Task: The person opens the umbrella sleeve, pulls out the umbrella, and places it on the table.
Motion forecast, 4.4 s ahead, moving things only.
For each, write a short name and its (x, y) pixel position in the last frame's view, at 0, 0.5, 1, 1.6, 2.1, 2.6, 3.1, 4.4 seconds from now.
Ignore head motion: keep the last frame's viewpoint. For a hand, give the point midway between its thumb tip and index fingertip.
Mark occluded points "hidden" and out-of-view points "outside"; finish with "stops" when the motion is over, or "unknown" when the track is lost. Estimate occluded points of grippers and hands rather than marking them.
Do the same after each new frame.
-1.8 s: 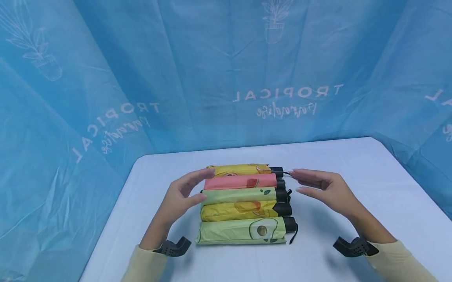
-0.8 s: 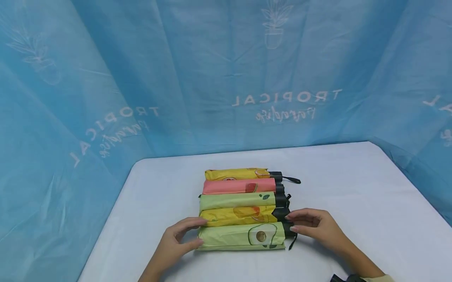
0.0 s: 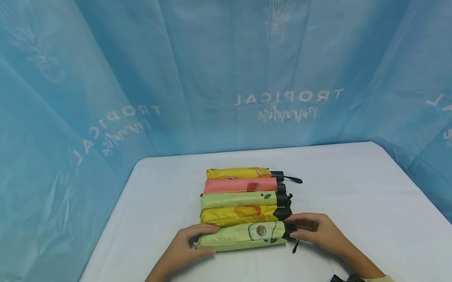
black folded umbrella with yellow and orange tip: (290, 230) (291, 236) (293, 235) (296, 238) (301, 236) (306, 233) (307, 233) (310, 232)
left hand: (212, 238) (218, 241) (217, 240) (214, 239) (214, 239) (211, 237) (211, 237) (196, 232)
right hand: (284, 226) (278, 234) (278, 232) (277, 235) (283, 235) (289, 232) (290, 232) (306, 228)

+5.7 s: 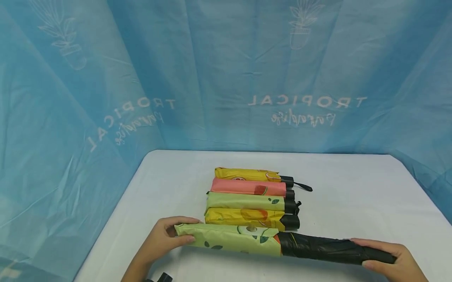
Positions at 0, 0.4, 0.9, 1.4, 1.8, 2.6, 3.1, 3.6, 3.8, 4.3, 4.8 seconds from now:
green avocado-print umbrella sleeve: (229, 239) (228, 243) (231, 254) (231, 255) (233, 256) (235, 250) stops
black folded umbrella with yellow and orange tip: (334, 249) (340, 257) (347, 261) (350, 263) (351, 265) (347, 268) (346, 271) stops
left hand: (191, 228) (190, 229) (196, 235) (197, 240) (198, 240) (192, 232) (197, 205) (215, 208) (218, 209) (220, 214) (219, 218)
right hand: (350, 245) (362, 251) (369, 255) (372, 257) (369, 258) (365, 252) (336, 211) (278, 207) (278, 210) (276, 217) (275, 221)

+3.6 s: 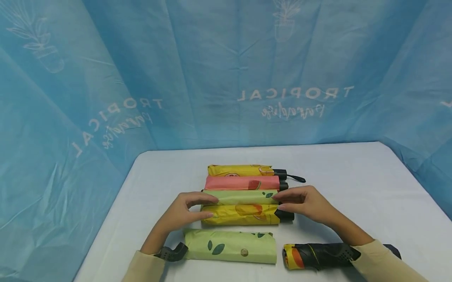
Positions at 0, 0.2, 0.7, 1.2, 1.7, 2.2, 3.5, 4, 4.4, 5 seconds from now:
yellow fruit-print umbrella sleeve: (240, 215) (240, 215) (240, 216) (240, 218) (240, 219) (240, 219) (241, 202) (242, 204) stops
black folded umbrella with yellow tip: (285, 215) (285, 215) (285, 214) (286, 216) (287, 217) (287, 218) (293, 199) (299, 206) (301, 208) (302, 207)
left hand: (210, 206) (213, 207) (214, 212) (215, 216) (215, 217) (218, 219) (213, 202) (211, 203) stops
right hand: (272, 201) (272, 203) (270, 211) (270, 215) (269, 219) (269, 219) (277, 197) (281, 204) (284, 206) (287, 204)

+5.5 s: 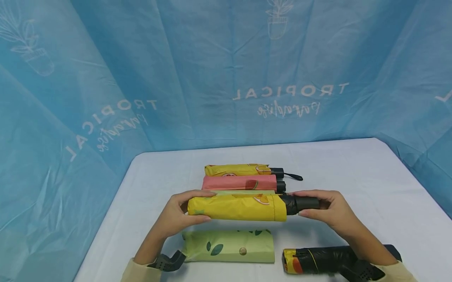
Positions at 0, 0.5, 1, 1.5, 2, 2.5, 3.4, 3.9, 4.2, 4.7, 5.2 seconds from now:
yellow fruit-print umbrella sleeve: (237, 207) (230, 204) (227, 203) (223, 202) (219, 200) (218, 200) (217, 200) (216, 201) (222, 209) (225, 215) (228, 222)
black folded umbrella with yellow tip: (300, 204) (302, 202) (303, 201) (305, 201) (308, 199) (314, 201) (321, 204) (328, 206) (331, 210) (329, 218) (326, 223)
left hand: (205, 205) (198, 202) (196, 201) (193, 200) (189, 198) (188, 198) (186, 197) (186, 198) (193, 204) (198, 209) (201, 218)
right hand: (290, 201) (299, 199) (303, 198) (311, 196) (321, 195) (333, 198) (346, 200) (355, 203) (357, 205) (356, 210) (350, 213)

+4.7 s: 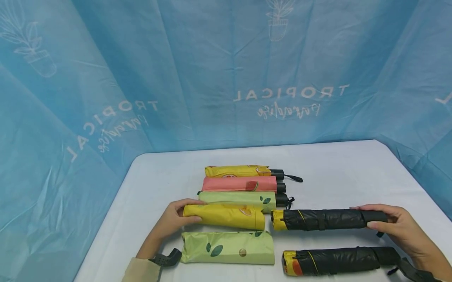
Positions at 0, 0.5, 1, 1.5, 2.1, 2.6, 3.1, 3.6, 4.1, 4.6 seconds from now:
yellow fruit-print umbrella sleeve: (225, 216) (228, 223) (230, 227) stops
black folded umbrella with yellow tip: (329, 219) (326, 225) (327, 230) (327, 231) (324, 236) stops
left hand: (198, 210) (201, 219) (202, 224) (205, 225) (189, 201) (197, 191) (202, 192) (205, 196) (209, 204) (210, 206)
right hand: (356, 212) (350, 215) (350, 219) (350, 222) (353, 209) (314, 176) (269, 188) (270, 193) (269, 200) (268, 204)

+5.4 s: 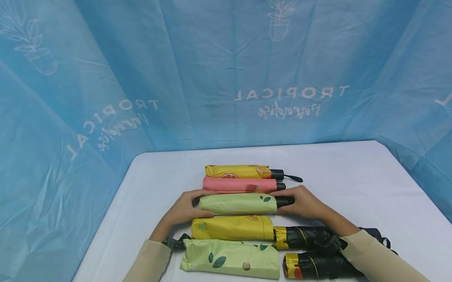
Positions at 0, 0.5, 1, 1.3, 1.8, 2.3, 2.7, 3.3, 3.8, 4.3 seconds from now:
green leaf-print umbrella sleeve: (237, 204) (238, 202) (239, 197) (240, 197) (241, 195) (241, 195) (242, 195) (236, 194) (235, 196) (232, 195)
black folded umbrella: (285, 201) (288, 199) (292, 192) (294, 191) (296, 191) (298, 191) (300, 191) (302, 192) (303, 194) (305, 193)
left hand: (211, 203) (209, 201) (209, 198) (210, 197) (210, 194) (208, 194) (209, 194) (204, 193) stops
right hand: (266, 203) (268, 201) (273, 193) (274, 192) (277, 192) (280, 191) (282, 190) (290, 190) (295, 191) (300, 190)

